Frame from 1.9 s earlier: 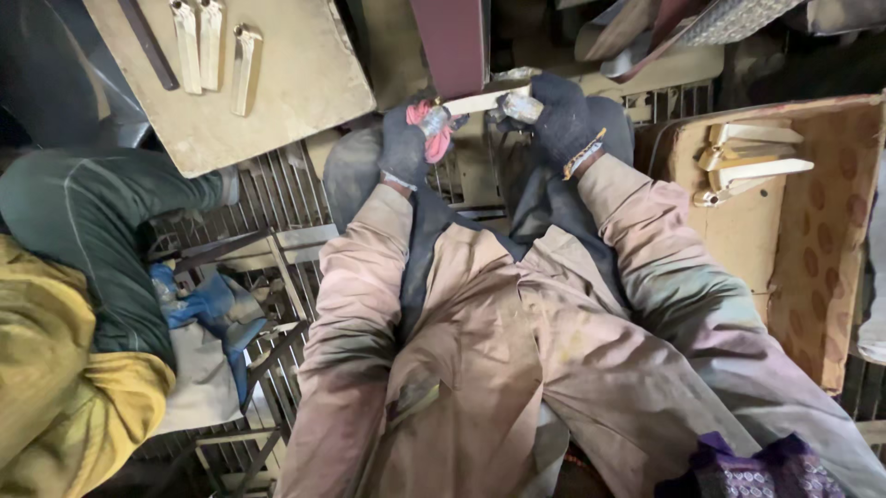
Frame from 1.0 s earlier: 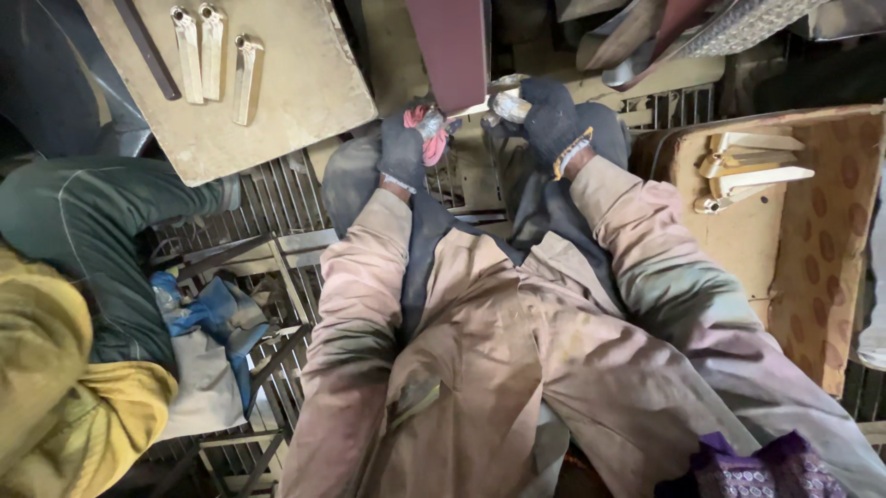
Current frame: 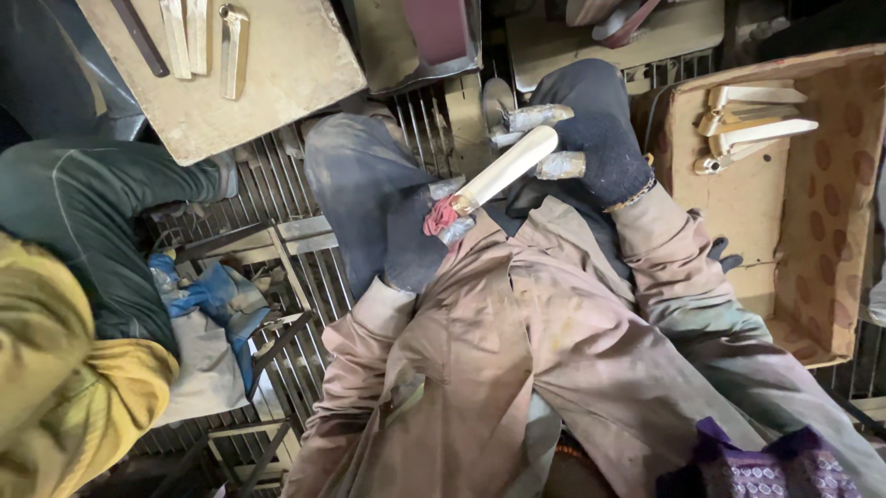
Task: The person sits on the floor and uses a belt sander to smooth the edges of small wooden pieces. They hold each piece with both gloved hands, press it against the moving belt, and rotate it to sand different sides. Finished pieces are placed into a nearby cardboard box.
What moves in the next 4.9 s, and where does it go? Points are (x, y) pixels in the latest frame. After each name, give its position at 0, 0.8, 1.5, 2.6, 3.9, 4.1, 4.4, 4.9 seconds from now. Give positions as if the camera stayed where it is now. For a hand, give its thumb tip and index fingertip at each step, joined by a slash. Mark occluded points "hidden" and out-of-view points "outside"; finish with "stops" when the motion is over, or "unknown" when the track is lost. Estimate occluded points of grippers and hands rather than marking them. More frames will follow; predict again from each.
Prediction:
pale golden handle-shaped piece: (504, 169) (473, 75) (469, 110) (434, 82) (511, 168) (512, 171) (493, 168) (441, 100)
left hand: (470, 223)/(465, 200) (430, 84)/(430, 82) (411, 126)/(418, 121) (370, 95)/(375, 90) (490, 221)/(496, 202) (489, 222)/(491, 210) (449, 200)/(460, 187) (375, 121)/(377, 112)
right hand: (539, 179)/(518, 130) (503, 58)/(498, 47) (503, 109)/(498, 88) (456, 70)/(450, 69) (556, 159)/(542, 124) (564, 164)/(543, 123) (535, 164)/(516, 130) (475, 102)/(468, 91)

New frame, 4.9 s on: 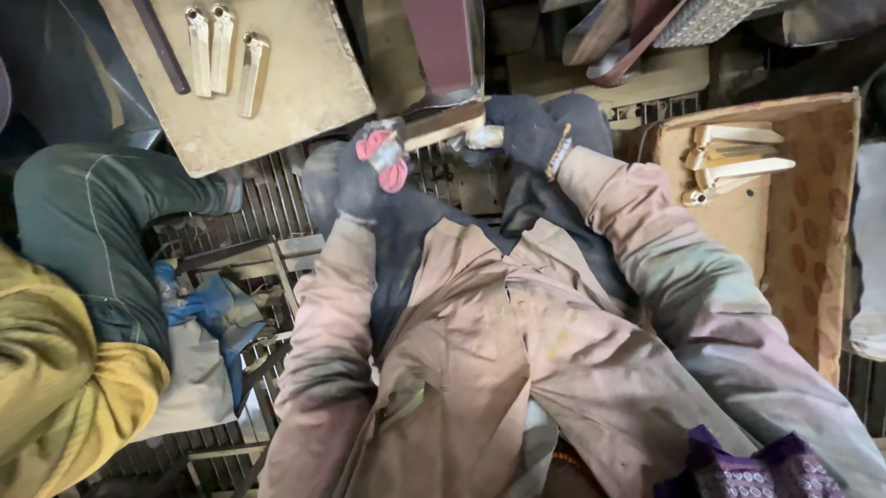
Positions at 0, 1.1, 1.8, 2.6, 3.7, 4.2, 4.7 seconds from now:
pale golden handle-shaped piece: (442, 129) (436, 113) (539, 183) (742, 188) stops
pale golden handle-shaped piece: (252, 76) (252, 76) (252, 76) (252, 76) (236, 72) (234, 61) (272, 134)
left hand: (376, 149)/(378, 141) (382, 125)/(380, 126) (516, 238)/(514, 220) (515, 227)/(519, 206) (246, 113)/(240, 111) (242, 106)/(239, 96) (244, 168)/(253, 161)
right hand: (473, 139)/(467, 127) (459, 100)/(460, 112) (611, 173)/(582, 150) outside (528, 151)/(514, 134) stops

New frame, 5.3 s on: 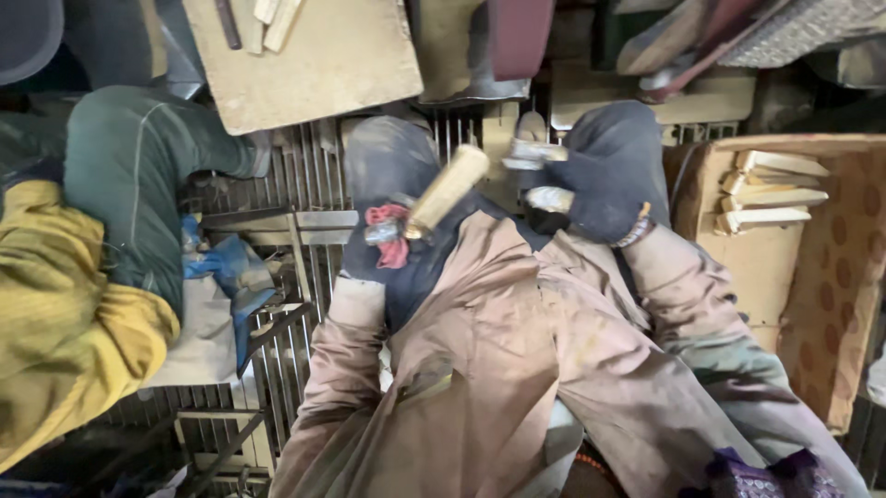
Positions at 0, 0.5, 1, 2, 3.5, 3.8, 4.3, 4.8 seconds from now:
pale golden handle-shaped piece: (446, 191) (528, 201) (512, 167) (470, 88) (494, 83) (500, 80) (520, 125) (517, 170)
left hand: (388, 214)/(400, 204) (471, 228)/(474, 201) (444, 192)/(448, 179) (426, 98)/(431, 87) (432, 86)/(449, 86) (443, 85)/(457, 88) (458, 141)/(466, 136) (459, 188)/(465, 179)
right hand: (540, 199)/(522, 154) (567, 203)/(548, 185) (546, 183)/(538, 169) (503, 81)/(503, 94) (523, 77)/(521, 88) (529, 75)/(525, 82) (549, 139)/(543, 126) (545, 194)/(538, 153)

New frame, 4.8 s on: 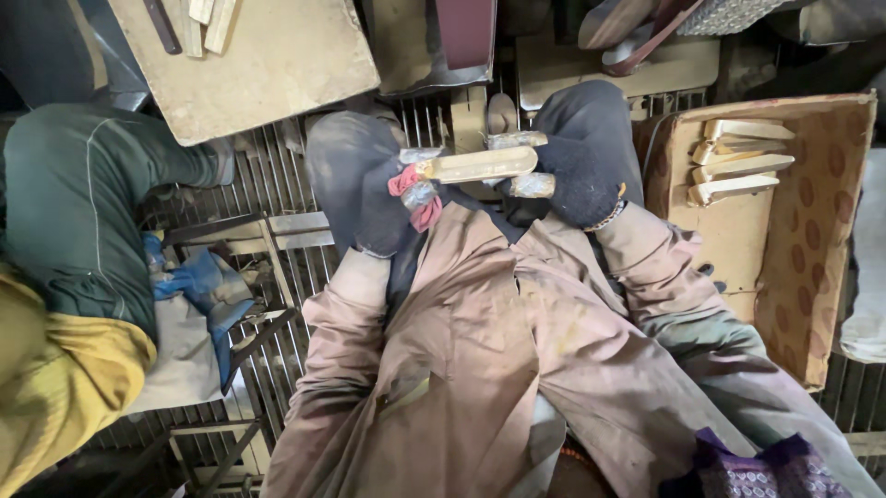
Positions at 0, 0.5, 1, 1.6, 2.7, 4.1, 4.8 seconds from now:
pale golden handle-shaped piece: (480, 166) (441, 96) (429, 72) (427, 73) (442, 69) (458, 63) (462, 70)
left hand: (426, 186)/(431, 175) (383, 122)/(381, 115) (368, 80)/(384, 80) (370, 73)/(395, 82) (376, 78)/(394, 75) (395, 72)/(408, 78) (400, 79)/(406, 87)
right hand: (513, 187)/(502, 144) (473, 113)/(466, 95) (454, 71)/(452, 74) (457, 67)/(453, 68) (466, 67)/(463, 71) (483, 61)/(479, 64) (485, 64)/(481, 66)

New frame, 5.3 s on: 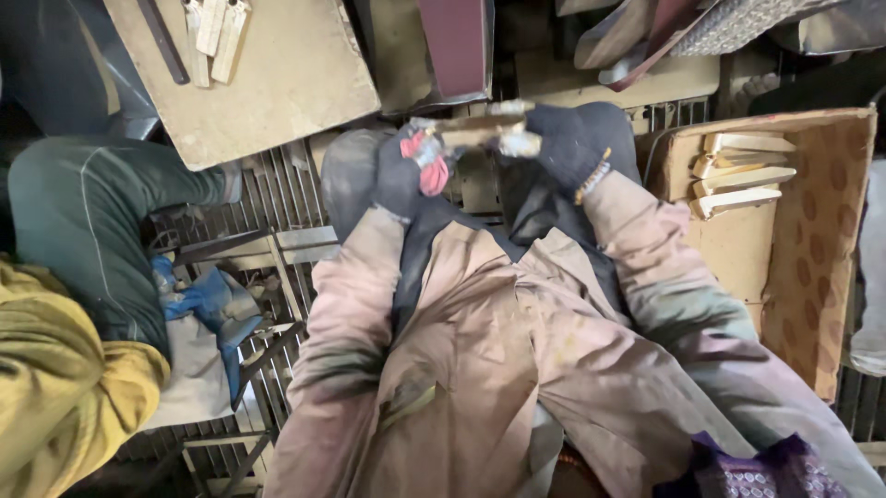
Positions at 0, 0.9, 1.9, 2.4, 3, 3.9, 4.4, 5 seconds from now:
pale golden handle-shaped piece: (475, 131) (480, 105) (478, 103) (470, 103) (467, 104) (508, 213) (486, 181) (456, 99)
left hand: (409, 140)/(423, 139) (435, 112)/(433, 97) (425, 99)/(431, 102) (413, 102)/(426, 103) (400, 101)/(414, 91) (453, 245)/(461, 231) (413, 208)/(429, 197) (388, 101)/(404, 93)
right hand: (502, 141)/(502, 131) (513, 107)/(508, 90) (508, 97)/(502, 86) (503, 99)/(497, 86) (498, 105)/(492, 88) (543, 223)/(529, 186) (526, 200)/(515, 165) (484, 97)/(477, 99)

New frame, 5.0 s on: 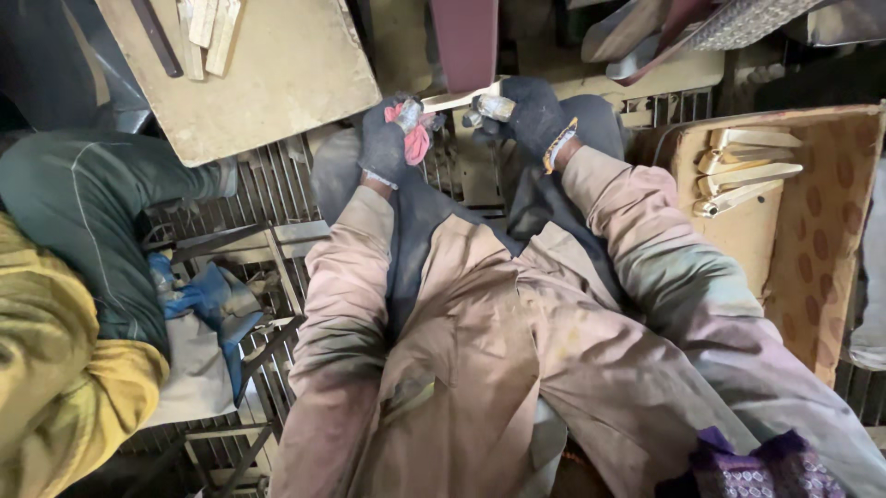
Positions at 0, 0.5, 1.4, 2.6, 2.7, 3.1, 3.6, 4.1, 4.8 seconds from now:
pale golden handle-shaped piece: (455, 100) (453, 103) (440, 104) (503, 200) (510, 208) (525, 213) (488, 178) (457, 94) (440, 96)
left hand: (386, 100)/(402, 92) (385, 105)/(405, 100) (376, 105)/(401, 100) (459, 252)/(456, 246) (469, 258)/(467, 252) (486, 270)/(485, 266) (427, 209)/(424, 192) (400, 105)/(396, 99) (380, 97)/(399, 94)
right hand: (484, 101)/(477, 102) (480, 105)/(476, 109) (468, 103)/(464, 104) (533, 198)/(526, 164) (544, 202)/(533, 170) (567, 192)/(549, 169) (522, 195)/(532, 165) (492, 96)/(482, 95) (476, 93)/(471, 98)

